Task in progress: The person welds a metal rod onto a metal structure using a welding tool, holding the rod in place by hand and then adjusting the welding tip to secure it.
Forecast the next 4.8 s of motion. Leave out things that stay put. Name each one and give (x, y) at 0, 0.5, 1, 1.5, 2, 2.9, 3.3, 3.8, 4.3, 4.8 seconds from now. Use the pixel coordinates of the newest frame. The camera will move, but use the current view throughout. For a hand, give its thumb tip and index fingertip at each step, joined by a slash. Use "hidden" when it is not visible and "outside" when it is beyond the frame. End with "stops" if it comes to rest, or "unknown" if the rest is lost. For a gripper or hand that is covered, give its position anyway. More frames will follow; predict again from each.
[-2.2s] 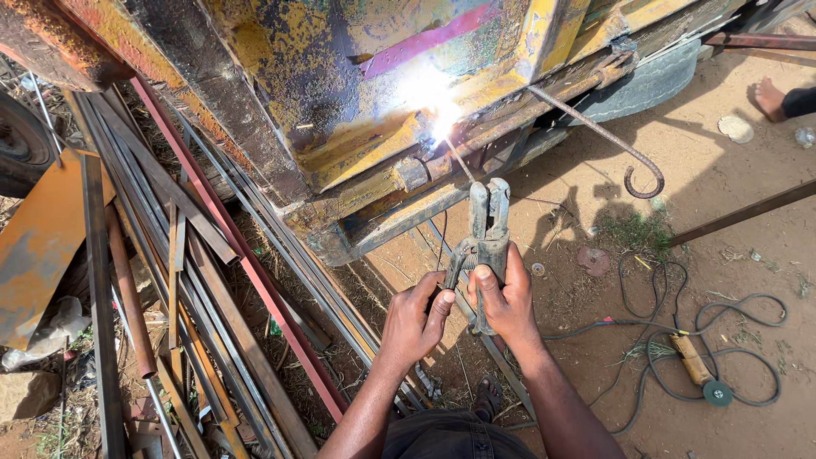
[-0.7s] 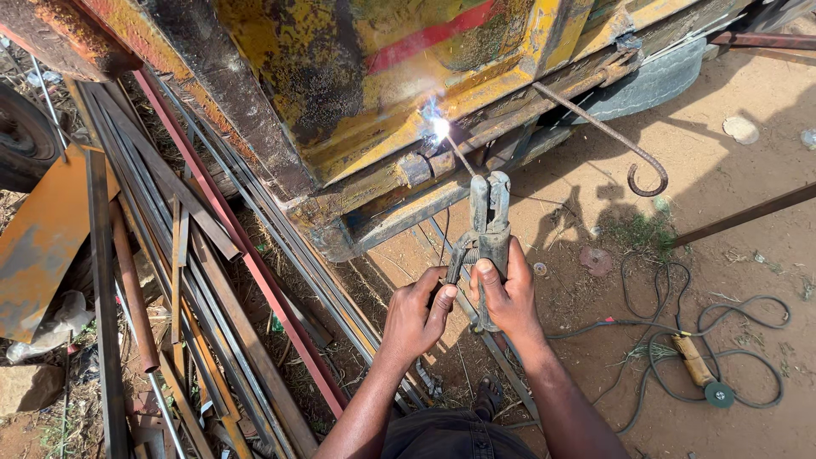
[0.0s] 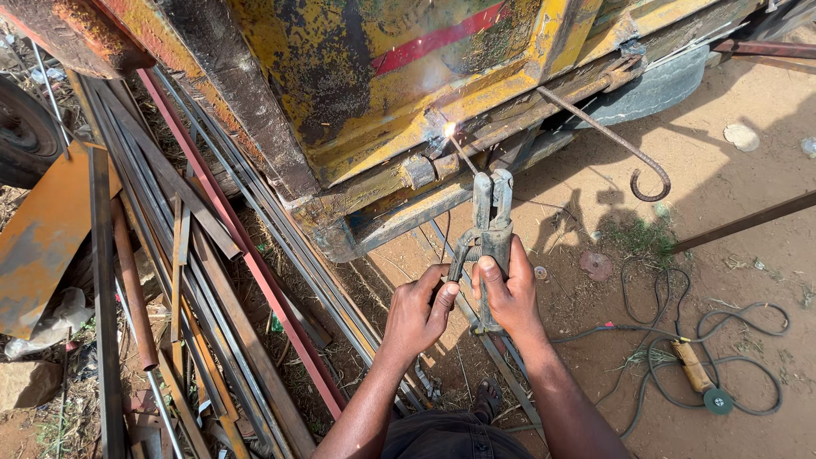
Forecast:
welding electrode holder with rod: (493, 231) (492, 230) (492, 231) (492, 227) (493, 222) (491, 221) (489, 221) stops
right hand: (485, 258)/(482, 250) (483, 257)/(481, 249) (482, 257)/(482, 249) (482, 254)/(483, 249) (483, 247)/(484, 244) (481, 247)/(482, 242) stops

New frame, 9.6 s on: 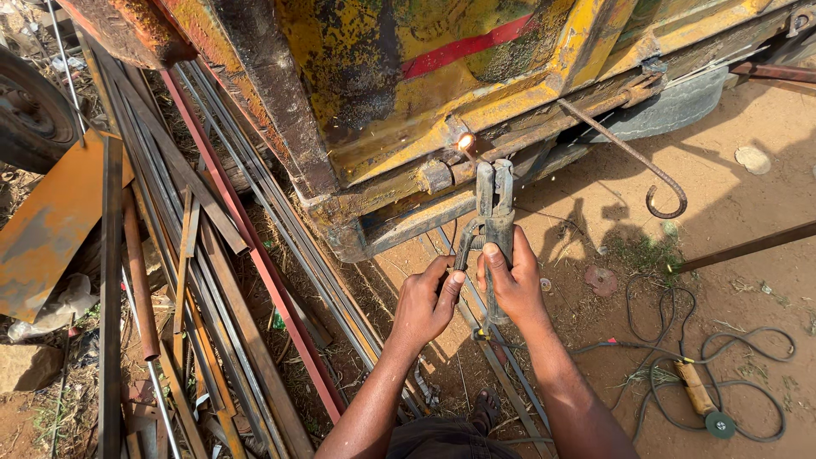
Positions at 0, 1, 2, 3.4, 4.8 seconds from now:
left hand: (463, 272)/(458, 263) (462, 272)/(455, 255) (310, 12)/outside (476, 309)/(455, 268) (473, 306)/(453, 269)
right hand: (487, 244)/(487, 243) (489, 240)/(486, 237) (463, 269)/(487, 239) (460, 260)/(485, 238) (455, 261)/(482, 240)

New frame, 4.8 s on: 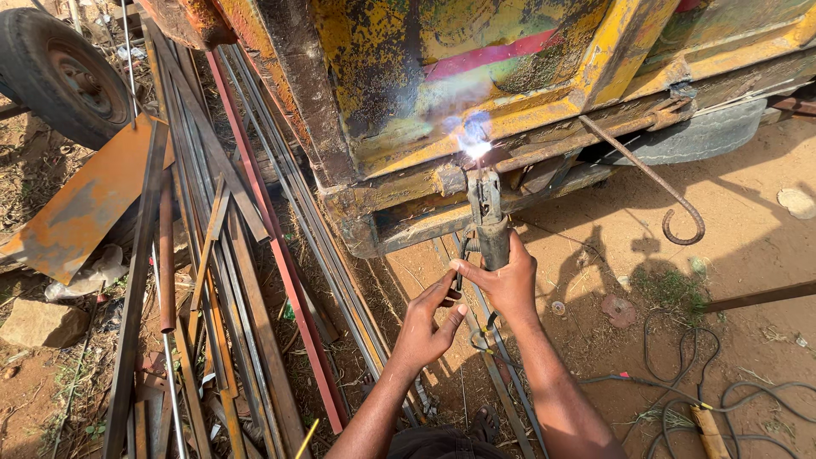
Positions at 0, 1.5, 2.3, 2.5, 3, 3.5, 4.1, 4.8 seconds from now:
welding electrode holder with rod: (488, 222) (471, 219) (468, 217) (467, 218) (468, 218) (469, 218) (468, 222) (479, 229)
left hand: (467, 307)/(453, 269) (445, 266)/(447, 250) (443, 264)/(442, 247) (443, 263)/(444, 247) (444, 266)/(444, 250) (443, 266)/(445, 250) (444, 266)/(444, 248) (450, 278)/(448, 261)
right hand: (454, 260)/(483, 243) (465, 252)/(478, 224) (462, 250)/(476, 223) (462, 252)/(478, 222) (465, 253)/(482, 222) (464, 253)/(477, 225) (463, 257)/(479, 226) (478, 268)/(484, 246)

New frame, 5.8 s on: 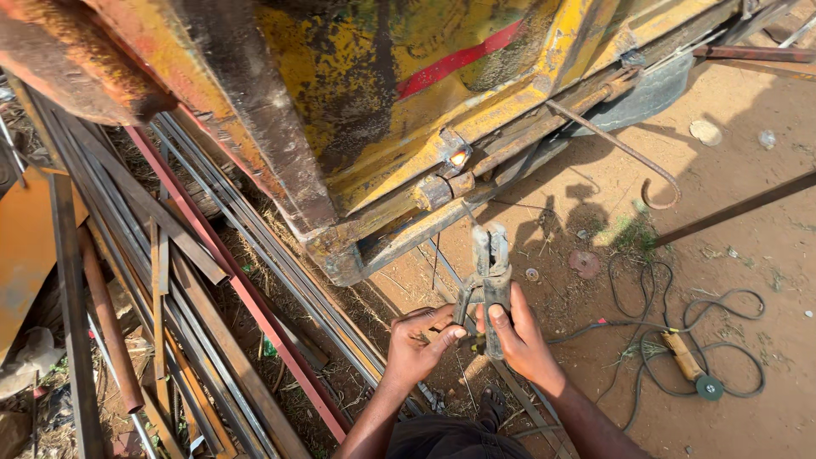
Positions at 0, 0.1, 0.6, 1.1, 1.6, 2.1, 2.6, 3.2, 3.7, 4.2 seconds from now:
welding electrode holder with rod: (492, 280) (502, 283) (501, 266) (497, 240) (493, 229) (490, 229) (487, 227) (492, 223) stops
left hand: (463, 332)/(458, 309) (467, 333)/(463, 310) (466, 321)/(462, 298) (455, 299)/(453, 274) (455, 294)/(449, 264) (456, 295)/(447, 265) (452, 305)/(442, 269) (456, 312)/(443, 270) (461, 328)/(446, 279) (461, 327)/(447, 279)
right hand: (493, 307)/(485, 300) (501, 312)/(493, 298) (479, 311)/(499, 279) (456, 279)/(481, 258) (454, 266)/(480, 250) stops

